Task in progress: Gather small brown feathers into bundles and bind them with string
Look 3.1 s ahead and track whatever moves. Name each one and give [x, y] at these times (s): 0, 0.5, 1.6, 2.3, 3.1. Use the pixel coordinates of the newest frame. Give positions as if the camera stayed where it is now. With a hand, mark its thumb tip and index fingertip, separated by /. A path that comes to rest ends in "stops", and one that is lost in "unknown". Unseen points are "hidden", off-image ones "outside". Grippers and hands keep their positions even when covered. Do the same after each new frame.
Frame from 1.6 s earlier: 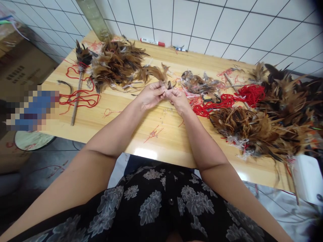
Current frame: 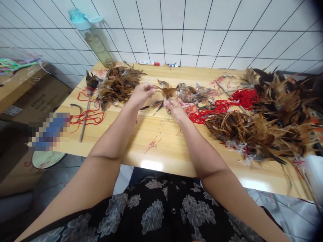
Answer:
small bundle of brown feathers: [167, 92] [177, 89] [165, 93] stops
left hand: [160, 91]/[157, 89] [160, 87]/[158, 85] [157, 100]/[157, 102] [162, 99]/[162, 102] [157, 100]/[154, 101]
right hand: [160, 100]/[165, 106] [169, 98]/[172, 100] [163, 101]/[164, 104] [161, 103]/[164, 106] [159, 105]/[166, 105]

